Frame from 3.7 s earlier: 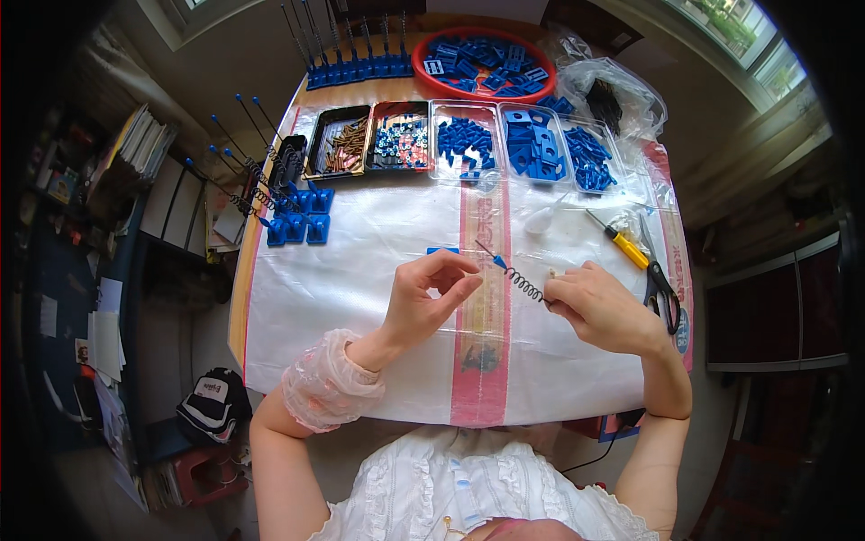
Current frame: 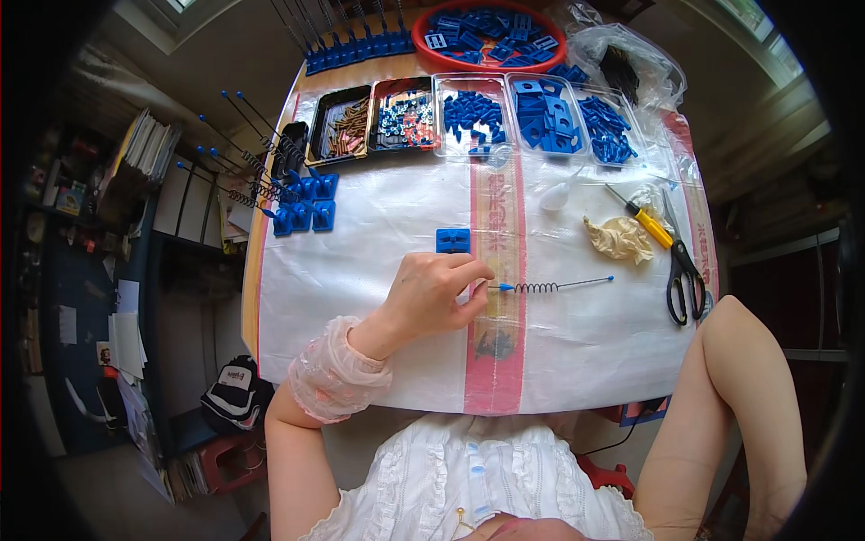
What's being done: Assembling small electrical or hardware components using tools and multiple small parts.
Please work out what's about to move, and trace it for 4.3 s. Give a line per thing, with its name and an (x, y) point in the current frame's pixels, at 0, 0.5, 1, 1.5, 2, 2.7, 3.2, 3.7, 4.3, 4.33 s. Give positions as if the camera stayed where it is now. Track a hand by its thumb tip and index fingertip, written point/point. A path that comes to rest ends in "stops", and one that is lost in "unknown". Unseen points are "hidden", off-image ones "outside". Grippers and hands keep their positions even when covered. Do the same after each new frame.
black coiled antenna with blue ends: (546, 288) (546, 288) (546, 286) (553, 293) (547, 295) (549, 295) (624, 265) (610, 270) (601, 270) (600, 270)
left hand: (480, 286)/(488, 279) (455, 245)/(469, 238) (469, 263)/(484, 256) (516, 309)/(516, 284) (516, 307)/(515, 294) (522, 316)/(530, 293) (517, 297)/(528, 275) (515, 297)/(523, 289) (513, 294)/(518, 283) (513, 292)/(518, 282)

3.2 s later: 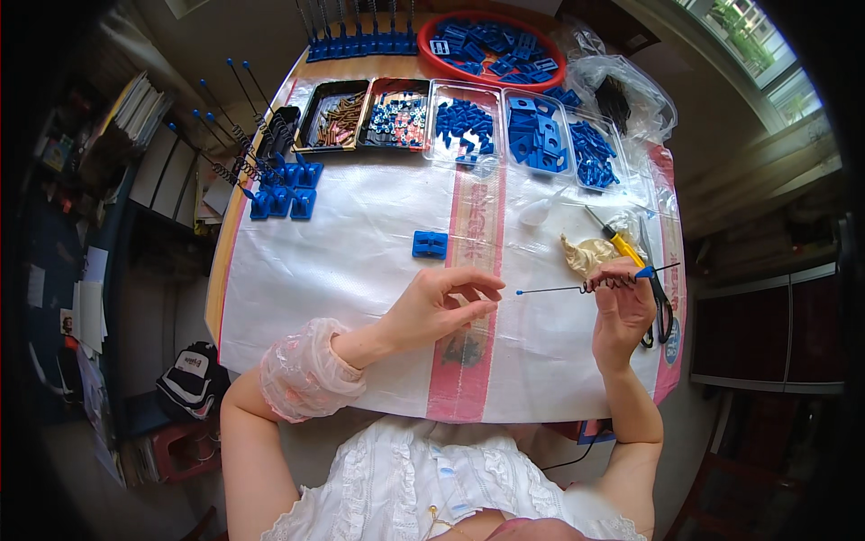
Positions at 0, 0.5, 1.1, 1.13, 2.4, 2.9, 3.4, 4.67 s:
black coiled antenna with blue ends: (599, 284) (584, 288) (574, 288) (574, 288) (572, 299) stops
right hand: (589, 289)/(604, 273) (591, 291)/(590, 272) (544, 292)/(544, 290) (545, 292)/(545, 290) (540, 303)/(542, 298) stops

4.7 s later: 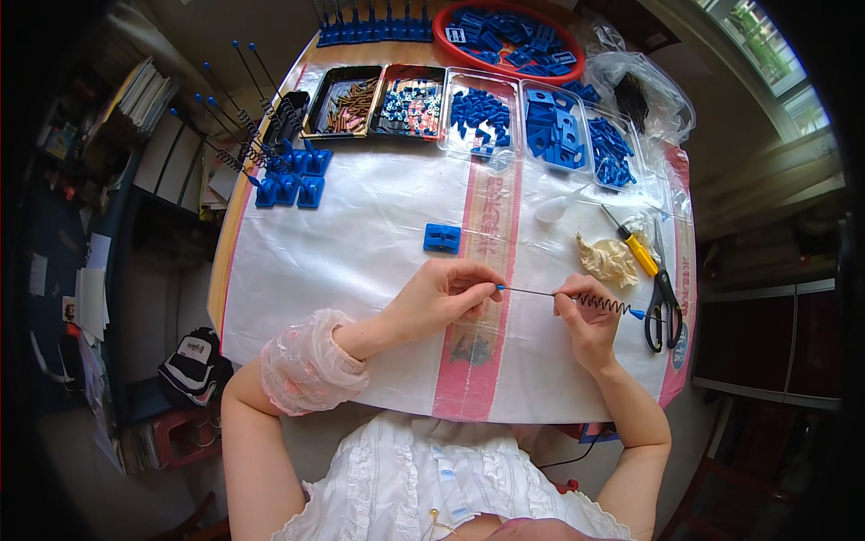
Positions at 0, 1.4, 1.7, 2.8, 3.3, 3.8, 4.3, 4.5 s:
left hand: (494, 292)/(504, 285) (492, 294)/(501, 291) (493, 295)/(500, 292) (494, 296)/(501, 296) (495, 296)/(500, 297) (497, 300)/(500, 300) (498, 316)/(502, 308) (496, 317)/(502, 308)

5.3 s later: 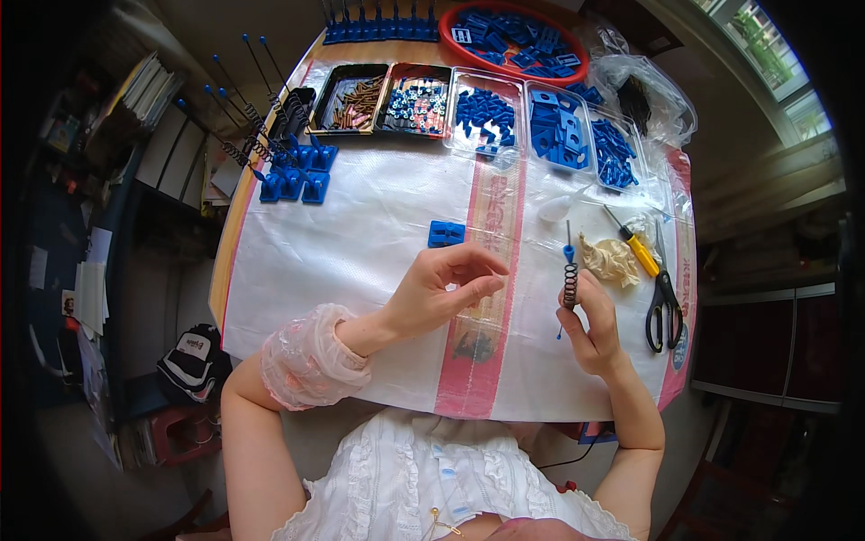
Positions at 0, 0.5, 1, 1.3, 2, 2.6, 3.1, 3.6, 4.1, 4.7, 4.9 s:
black coiled antenna with blue ends: (569, 296) (537, 297) (550, 280) (550, 281) (549, 304) (547, 304) (549, 302) (550, 290) stops
left hand: (495, 285)/(503, 270) (484, 265)/(492, 257) (486, 263)/(493, 259) (488, 267)/(493, 261) (496, 293)/(503, 288) (499, 301)/(506, 295) (495, 291)/(509, 290) (490, 283)/(504, 276) stops
right hand: (556, 311)/(569, 309) (547, 307)/(560, 306) (565, 292)/(578, 293) (566, 292)/(578, 293) (539, 307)/(545, 284) (537, 306)/(541, 292) (532, 309)/(541, 280) (542, 306)/(559, 283) (561, 293)/(566, 281) (570, 292)/(574, 286) (561, 295)/(569, 278)

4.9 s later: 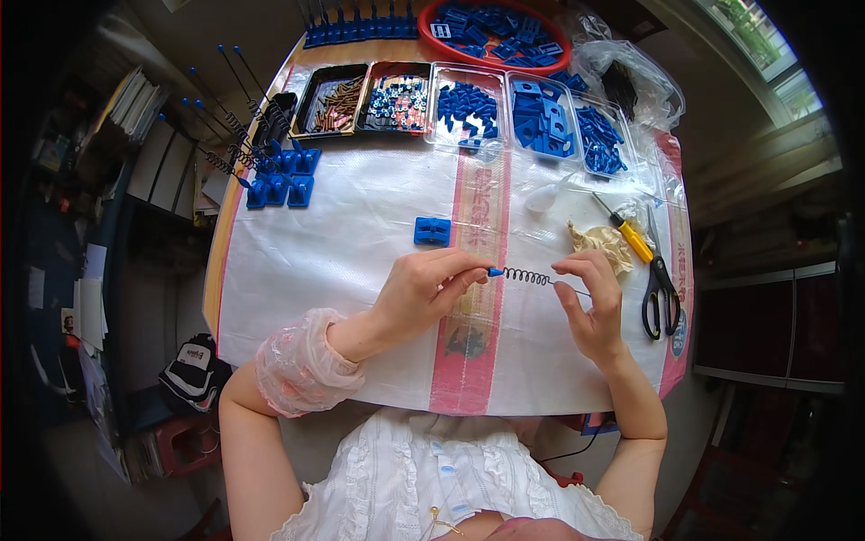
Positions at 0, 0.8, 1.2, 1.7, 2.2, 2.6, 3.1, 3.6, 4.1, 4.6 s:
black coiled antenna with blue ends: (539, 279) (542, 294) (540, 301) (540, 308) (537, 293) (529, 306) (525, 308) (540, 293) stops
left hand: (477, 273)/(490, 263) (486, 292)/(502, 281) (486, 294)/(503, 285) (484, 294)/(500, 292) (484, 287)/(500, 281) (487, 299)/(500, 291) (483, 297)/(498, 291) (486, 287)/(496, 282) (489, 297)/(496, 285) (489, 298)/(495, 287)
right hand: (552, 286)/(560, 268) (526, 303)/(532, 280) (527, 309)/(533, 294) (526, 315)/(533, 298) (516, 309)/(526, 278) (517, 315)/(520, 296) (516, 319)/(518, 298) (526, 296)/(535, 283) stops

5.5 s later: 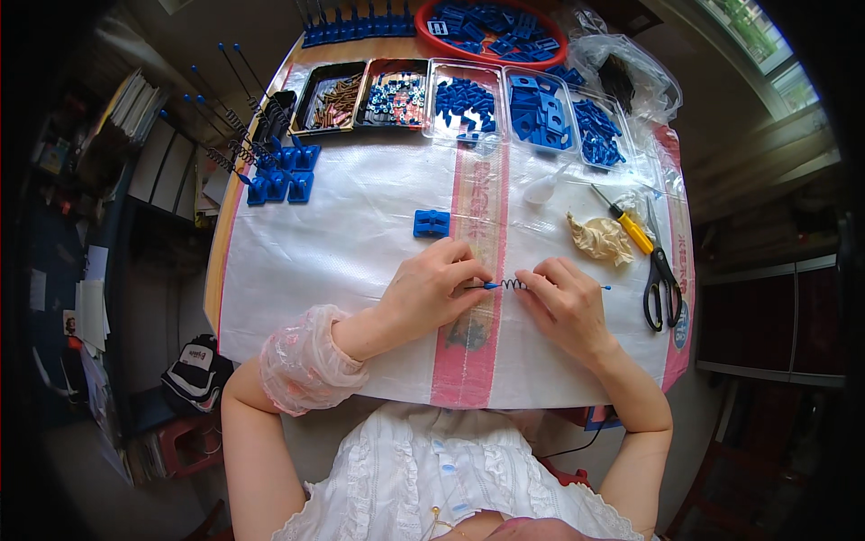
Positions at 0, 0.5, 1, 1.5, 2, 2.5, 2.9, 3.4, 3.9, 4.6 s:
left hand: (485, 292)/(488, 278) (484, 288)/(486, 268) (490, 288)/(492, 252) (412, 198)/(417, 176) (362, 160)/(367, 145) (369, 160)/(376, 145) (371, 156)/(378, 145) (375, 162)/(382, 151) (383, 171)/(392, 162) (422, 197)/(418, 193)
right hand: (523, 293)/(524, 277) (518, 288)/(520, 272) (519, 294)/(523, 272) (498, 362)/(499, 353) (498, 363)/(505, 354) (503, 347)/(484, 341) (513, 320)/(503, 315) (522, 309)/(519, 300) (544, 278)/(552, 262) (533, 207)/(545, 191)

